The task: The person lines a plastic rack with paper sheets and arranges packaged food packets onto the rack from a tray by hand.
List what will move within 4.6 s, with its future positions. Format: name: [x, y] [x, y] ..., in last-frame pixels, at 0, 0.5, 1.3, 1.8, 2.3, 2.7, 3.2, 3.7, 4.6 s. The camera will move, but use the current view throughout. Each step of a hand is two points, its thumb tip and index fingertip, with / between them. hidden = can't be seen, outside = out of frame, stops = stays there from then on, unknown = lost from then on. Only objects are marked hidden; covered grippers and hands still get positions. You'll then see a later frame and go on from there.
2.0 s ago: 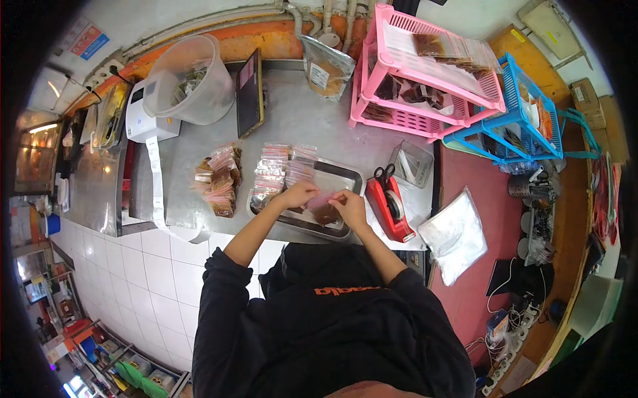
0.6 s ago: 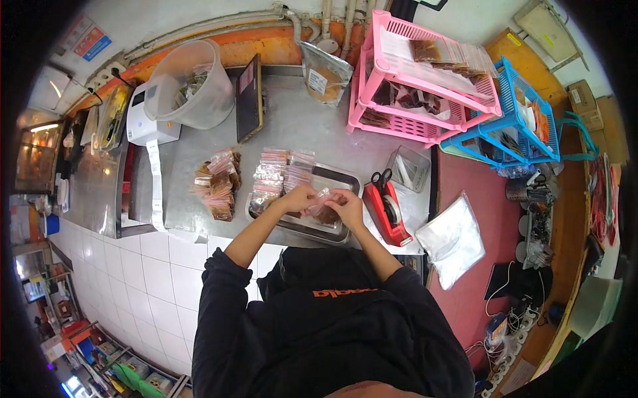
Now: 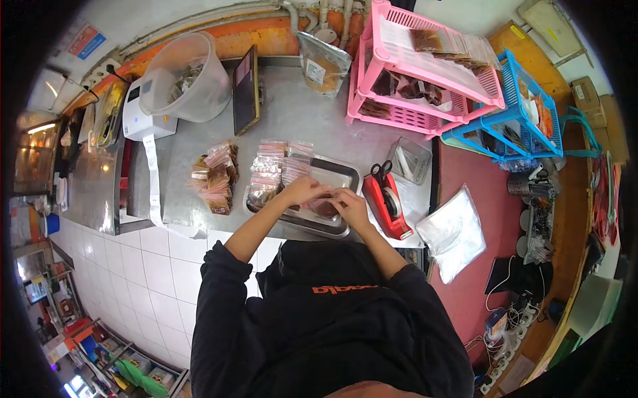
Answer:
bunch of brown spice packets: [320, 203] [315, 204] [316, 202] [320, 200] [321, 205] [324, 204] [328, 203] [329, 202] [320, 186]
left hand: [329, 188]/[316, 197] [316, 189]/[316, 185] [319, 185]/[318, 182] [321, 187]/[322, 184] [318, 198]/[321, 194] [321, 207]/[315, 192] [321, 199]/[320, 185] [324, 199]/[325, 195] [318, 186]/[311, 186]
right hand: [331, 202]/[334, 199] [325, 205]/[330, 205] [324, 204]/[325, 197] [325, 190]/[332, 179] [325, 199]/[325, 186] [335, 199]/[336, 196] [338, 199]/[338, 192] [338, 199]/[345, 181] [340, 198]/[347, 180]

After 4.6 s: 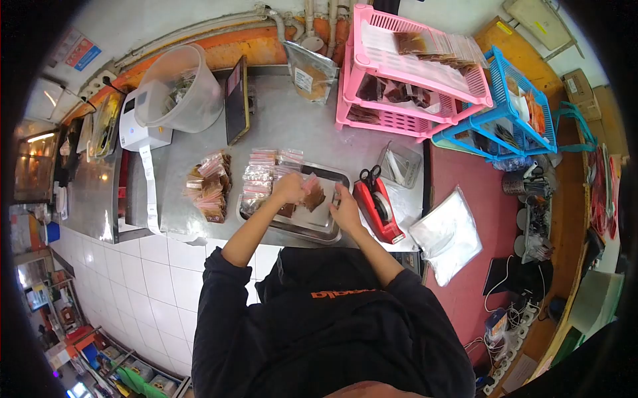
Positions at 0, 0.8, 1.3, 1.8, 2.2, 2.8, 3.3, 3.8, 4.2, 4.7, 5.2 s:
bunch of brown spice packets: [311, 193] [343, 175] [454, 78] [464, 80] stops
left hand: [308, 193]/[302, 193] [355, 157]/[353, 148] [465, 76]/[458, 62] [468, 92]/[453, 62] [474, 84]/[455, 63] [473, 88]/[459, 67] [489, 100]/[475, 68] [488, 105]/[468, 62] [349, 203]/[339, 173] [274, 200]/[273, 187] [284, 187]/[284, 184]
right hand: [331, 204]/[337, 186] [364, 164]/[375, 163] [475, 67]/[477, 75] [480, 70]/[493, 79] [479, 67]/[489, 77] [486, 76]/[495, 78] [497, 87]/[497, 89] [499, 60]/[497, 54] [353, 133]/[345, 126] [289, 196]/[296, 187] [297, 193]/[300, 193]

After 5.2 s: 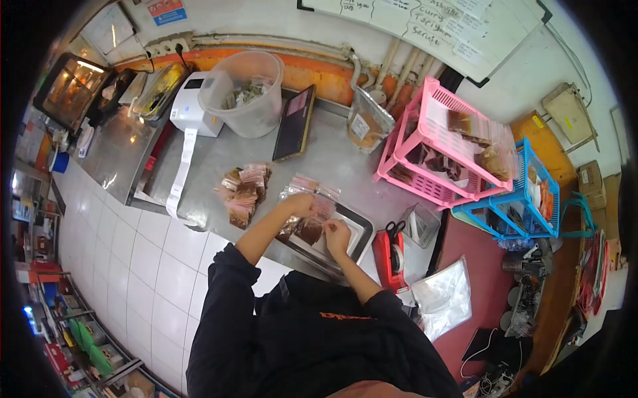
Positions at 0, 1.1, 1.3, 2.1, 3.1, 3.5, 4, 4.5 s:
bunch of brown spice packets: [313, 225] [313, 225] [313, 226] [467, 148] [495, 161] [497, 164] [482, 159] [482, 159]
left hand: [315, 217]/[316, 214] [317, 215]/[318, 215] [317, 217]/[317, 216] [461, 139]/[463, 125] [487, 163]/[490, 150] [489, 163]/[488, 158] [338, 194]/[341, 182] [323, 198]/[322, 196]
right hand: [327, 225]/[329, 226] [323, 226]/[325, 225] [324, 222]/[328, 222] [476, 151]/[476, 158] [508, 156]/[515, 161] [514, 168]/[519, 170] [359, 216]/[359, 219] [333, 209]/[335, 209]

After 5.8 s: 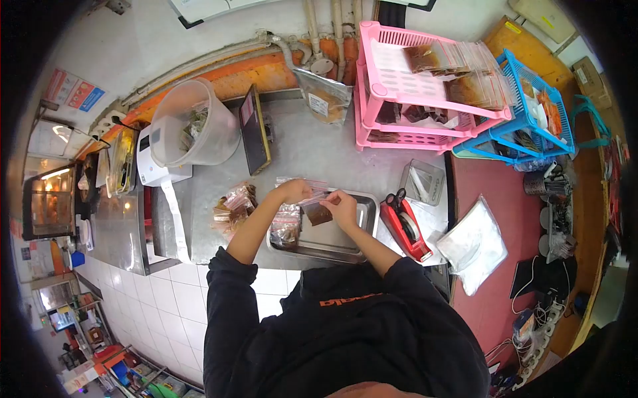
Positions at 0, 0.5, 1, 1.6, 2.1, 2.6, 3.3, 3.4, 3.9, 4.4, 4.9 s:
bunch of brown spice packets: [318, 210] [318, 210] [323, 214] [444, 64] [468, 84] [460, 86] [449, 87] [449, 87] [449, 87] hidden hidden
bunch of brown spice packets: hidden [316, 187] [316, 187] [316, 187] [316, 187] [316, 187] [315, 194] [315, 195] [419, 95] [458, 85] hidden
left hand: [311, 198]/[309, 197] [312, 201]/[310, 201] [318, 213]/[317, 211] [450, 51]/[437, 35] [463, 101]/[445, 67] [471, 128]/[464, 90] [308, 190]/[308, 183] [311, 194]/[308, 192] [365, 100]/[363, 85] [446, 102]/[433, 74] [441, 155]/[438, 120]
right hand: [323, 202]/[327, 200] [318, 203]/[323, 201] [324, 212]/[327, 205] [462, 55]/[459, 62] [480, 100]/[488, 102] [459, 81]/[465, 84] [322, 191]/[324, 185] [323, 195]/[325, 191] [420, 98]/[422, 106] [461, 84]/[468, 90] [441, 92]/[445, 100]

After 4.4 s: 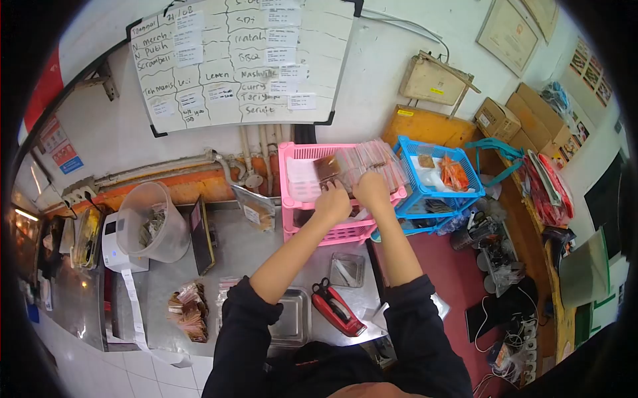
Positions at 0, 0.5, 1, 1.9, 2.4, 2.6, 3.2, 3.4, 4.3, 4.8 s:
bunch of brown spice packets: [192, 323] [192, 323] [191, 324] [279, 316] [274, 312] [274, 311] [271, 305] [276, 297] [331, 157] [330, 156]
left hand: [343, 201]/[333, 180] [340, 243]/[332, 217] [190, 327]/[187, 315] [275, 310]/[272, 307] [262, 306]/[261, 304] [266, 309]/[264, 306] [269, 305]/[266, 302] [270, 285]/[269, 281] [330, 158]/[310, 147] [332, 154]/[309, 146]
right hand: [355, 183]/[362, 185] [321, 198]/[327, 203] [241, 322]/[242, 318] [294, 310]/[292, 304] [279, 303]/[276, 298] [277, 303]/[276, 298] [274, 308]/[277, 303] [278, 287]/[283, 283] [329, 157]/[343, 163] [342, 155]/[352, 161]

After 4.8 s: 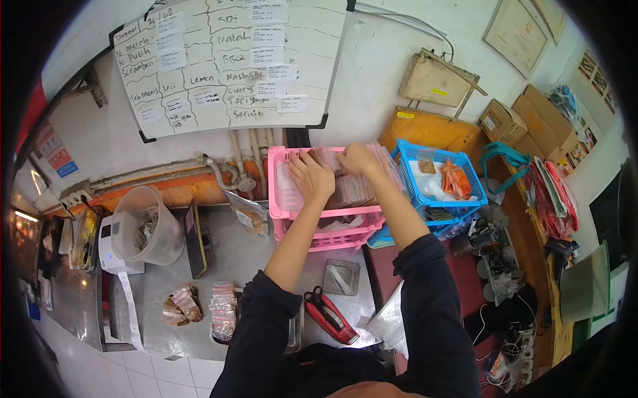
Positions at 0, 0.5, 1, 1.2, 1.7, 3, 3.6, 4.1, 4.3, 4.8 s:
small bunch of brown spice packets: [271, 330] [271, 330] [271, 330] [271, 327] [271, 325] [335, 189] [313, 196] stops
left hand: [325, 160]/[301, 151] [305, 150]/[295, 143] [266, 322]/[260, 305] [264, 315]/[257, 297] [267, 325]/[267, 322] [327, 207]/[310, 181] [205, 284]/[193, 270] [185, 310]/[180, 282] [191, 310]/[185, 289] [186, 310]/[183, 303]
right hand: [336, 160]/[347, 167] [336, 145]/[333, 139] [282, 325]/[283, 313] [272, 323]/[277, 314] [272, 319]/[277, 310] [348, 191]/[356, 187] [266, 271]/[267, 267] [244, 330]/[243, 326] [252, 330]/[252, 326] [256, 336]/[255, 332]

